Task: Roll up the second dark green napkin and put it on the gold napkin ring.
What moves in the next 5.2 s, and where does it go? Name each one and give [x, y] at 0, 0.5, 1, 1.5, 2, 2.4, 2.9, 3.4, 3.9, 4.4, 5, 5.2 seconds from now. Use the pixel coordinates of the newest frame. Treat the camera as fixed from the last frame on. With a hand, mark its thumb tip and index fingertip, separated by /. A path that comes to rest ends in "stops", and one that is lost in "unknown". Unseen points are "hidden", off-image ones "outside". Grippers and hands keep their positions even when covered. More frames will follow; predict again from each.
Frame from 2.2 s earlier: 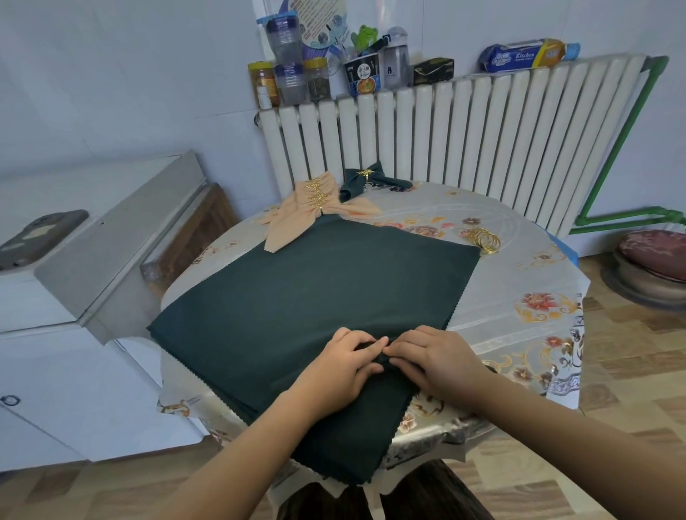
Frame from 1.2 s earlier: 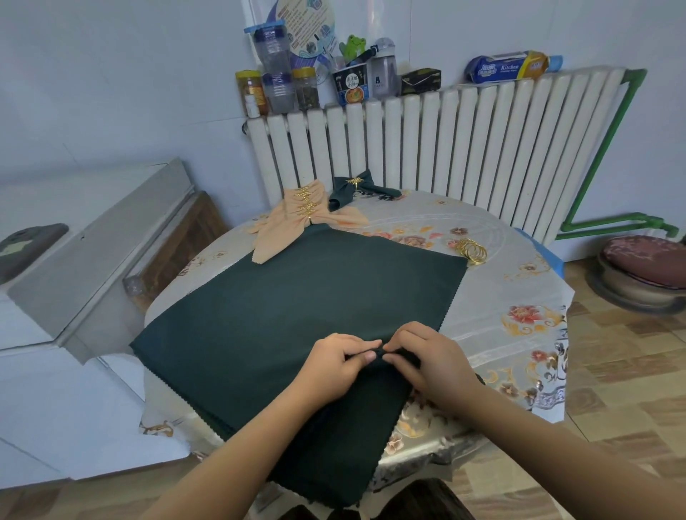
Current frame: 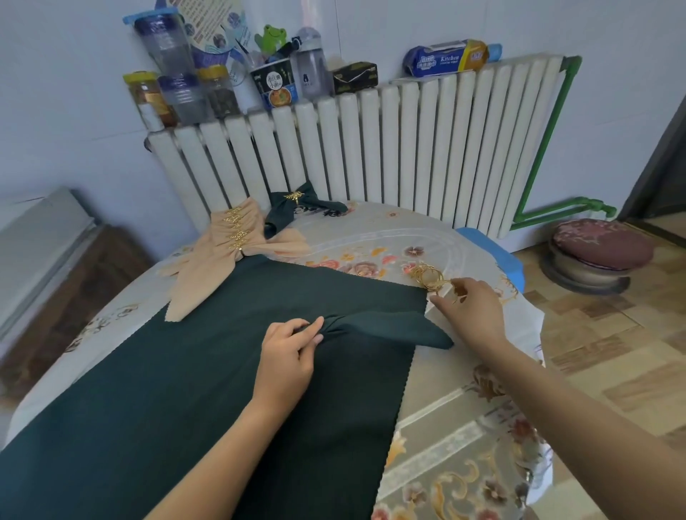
dark green napkin: [341, 327] [294, 356] [288, 411] [289, 459] [291, 448] [303, 451] [312, 458] [321, 471] [327, 465] [326, 465] [325, 485] [328, 485]
gold leaf napkin ring: [457, 296] [445, 338] [417, 389] [422, 444] [405, 443] [356, 451] [338, 435] [341, 448] [343, 451] [344, 450] [328, 468] [332, 473]
left hand: [316, 336]/[318, 318] [260, 375]/[263, 351] [247, 429]/[253, 397] [245, 467]/[267, 429] [243, 456]/[264, 424] [264, 460]/[286, 427] [287, 468]/[301, 435] [303, 488]/[313, 448] [317, 465]/[314, 429] [311, 473]/[331, 424] [313, 484]/[324, 461] [334, 505]/[341, 438]
right hand: [433, 291]/[451, 280] [431, 355]/[439, 339] [401, 423]/[394, 367] [417, 477]/[382, 430] [382, 483]/[368, 435] [338, 489]/[334, 412] [328, 463]/[323, 452] [330, 469]/[329, 448] [333, 475]/[329, 424] [336, 474]/[339, 425] [326, 501]/[315, 456] [329, 502]/[321, 463]

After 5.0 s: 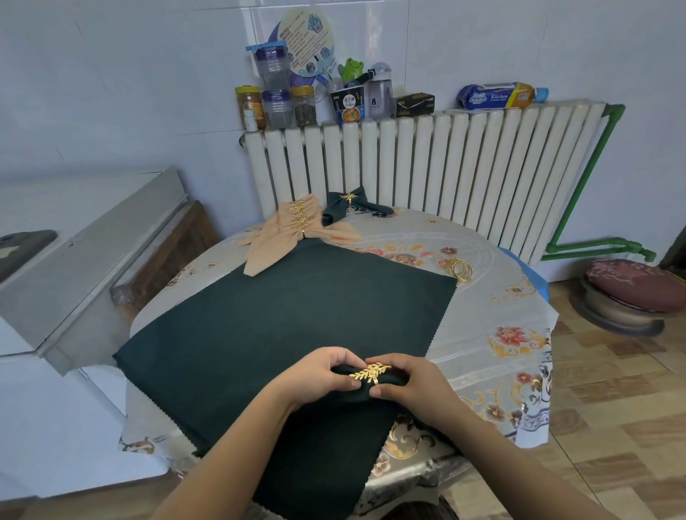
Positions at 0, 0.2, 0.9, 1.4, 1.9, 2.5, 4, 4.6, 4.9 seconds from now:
dark green napkin: [368, 384] [371, 381] [366, 387] [353, 386] [339, 391] [348, 396] [348, 307] [358, 209] [356, 198]
gold leaf napkin ring: [371, 373] [374, 373] [355, 378] [343, 380] [342, 377] [340, 380] [348, 283] [358, 198] [356, 189]
left hand: [358, 383]/[368, 369] [375, 391]/[382, 355] [365, 397]/[363, 368] [336, 388]/[331, 352] [327, 391]/[320, 390] [346, 386]/[338, 344] [319, 273]/[314, 286] [334, 188]/[336, 187] [336, 186]/[333, 182]
right hand: [368, 392]/[362, 362] [371, 392]/[368, 365] [381, 386]/[380, 368] [371, 390]/[369, 352] [341, 381]/[337, 361] [368, 378]/[381, 344] [369, 266]/[375, 279] [377, 189]/[377, 191] [373, 177]/[371, 178]

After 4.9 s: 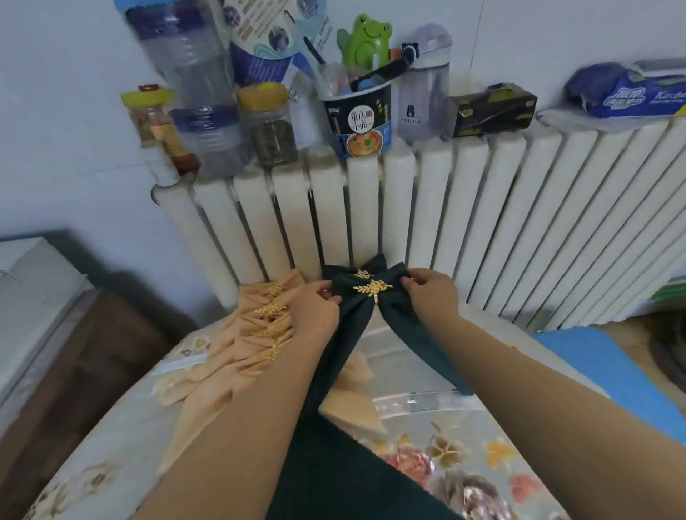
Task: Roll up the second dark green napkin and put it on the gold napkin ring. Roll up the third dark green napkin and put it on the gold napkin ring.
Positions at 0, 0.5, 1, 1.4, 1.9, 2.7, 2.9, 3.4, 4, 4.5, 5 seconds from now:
dark green napkin: [338, 488] [338, 488] [338, 488] [338, 488] [338, 488] [319, 516] outside outside outside [335, 516] [334, 506]
left hand: [337, 294]/[331, 277] [333, 296]/[329, 287] [330, 304]/[331, 278] [317, 429]/[329, 397] outside outside outside outside outside outside outside/[230, 513]
right hand: [405, 275]/[401, 268] [394, 279]/[390, 273] [398, 294]/[397, 279] [395, 413]/[390, 378] outside unknown

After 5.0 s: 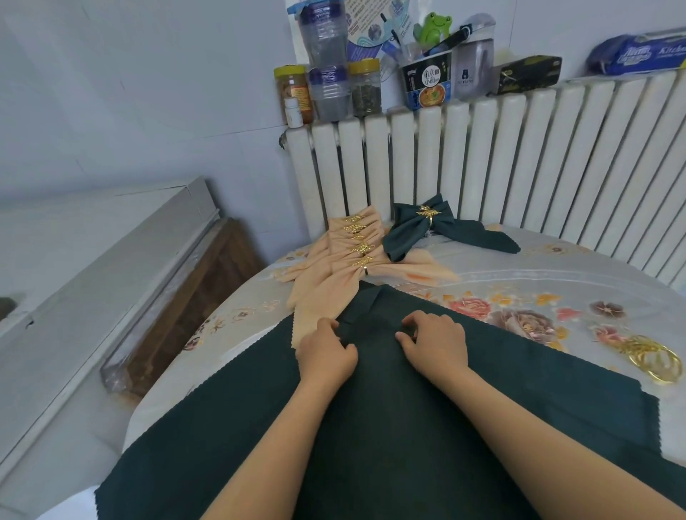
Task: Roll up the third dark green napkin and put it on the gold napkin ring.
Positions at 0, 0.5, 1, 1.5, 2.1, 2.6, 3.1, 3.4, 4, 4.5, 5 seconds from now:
left hand: [350, 340]/[339, 324] [352, 327]/[350, 325] [352, 327]/[347, 324] [349, 325]/[351, 325] [370, 348]/[359, 348] [369, 351]/[371, 348] [374, 361]/[370, 368] [375, 368]/[363, 353] [364, 418]/[372, 413] [377, 418]/[369, 396] [376, 478]/[369, 470]
right hand: [397, 323]/[401, 313] [382, 318]/[389, 322] [382, 320]/[388, 323] [378, 319]/[387, 326] [376, 341]/[382, 338] [380, 349]/[378, 345] [384, 369]/[394, 371] [386, 361]/[385, 341] [398, 414]/[409, 410] [404, 398]/[405, 381] [422, 461]/[425, 444]

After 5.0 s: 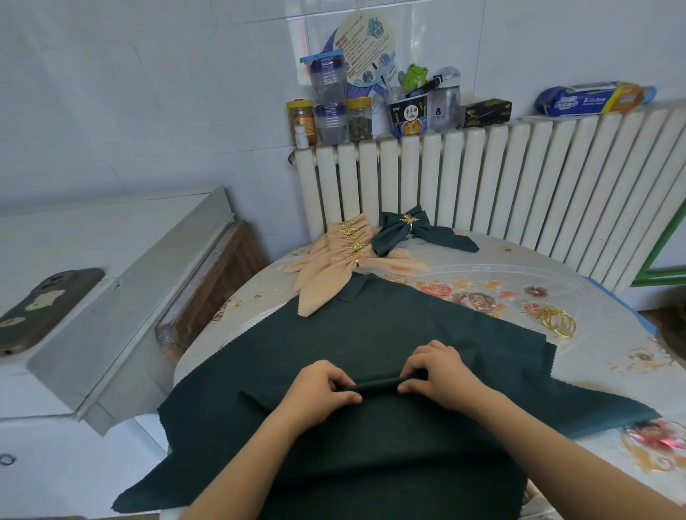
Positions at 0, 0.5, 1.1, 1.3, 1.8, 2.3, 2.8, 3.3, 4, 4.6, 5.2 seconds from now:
dark green napkin: [381, 416] [378, 417] [382, 426] [384, 426] [387, 443] [393, 457] [345, 471] [329, 467] [345, 484] [346, 496] [373, 498]
left hand: [361, 392]/[356, 388] [365, 389]/[351, 364] [363, 419]/[360, 420] [367, 414]/[363, 404] [366, 437]/[376, 417] [373, 464]/[376, 420] [332, 460]/[329, 459] [320, 470]/[298, 438] [327, 493]/[336, 500] outside/[344, 454] [355, 503]/[358, 453]
right hand: [393, 381]/[396, 373] [390, 371]/[390, 347] [400, 406]/[408, 406] [398, 404]/[394, 385] [405, 422]/[403, 415] [421, 454]/[405, 448] [349, 459]/[362, 457] [327, 471]/[331, 439] [344, 461]/[338, 444] [342, 501]/[359, 512] [370, 478]/[382, 483]

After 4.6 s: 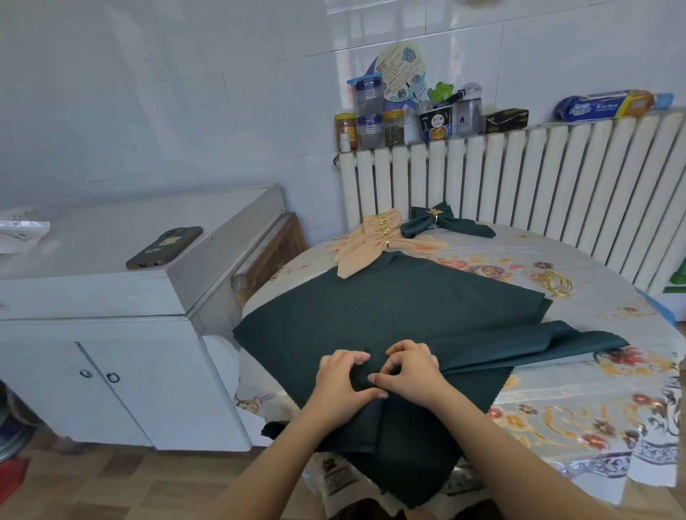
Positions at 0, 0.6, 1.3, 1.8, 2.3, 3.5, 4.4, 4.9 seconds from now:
dark green napkin: [370, 373] [389, 375] [405, 370] [425, 371] [427, 366] [416, 393] [396, 376] [395, 363]
left hand: [387, 388]/[369, 352] [375, 374]/[379, 348] [381, 358]/[383, 339] [394, 369]/[398, 343] [394, 370]/[398, 343] [400, 378]/[421, 375] [385, 358]/[377, 365] [381, 339]/[373, 346]
right hand: [366, 373]/[378, 381] [388, 363]/[396, 366] [412, 365]/[431, 365] [426, 346]/[443, 337] [419, 340]/[431, 332] [429, 374]/[419, 349] [396, 397]/[399, 360] [412, 372]/[408, 365]

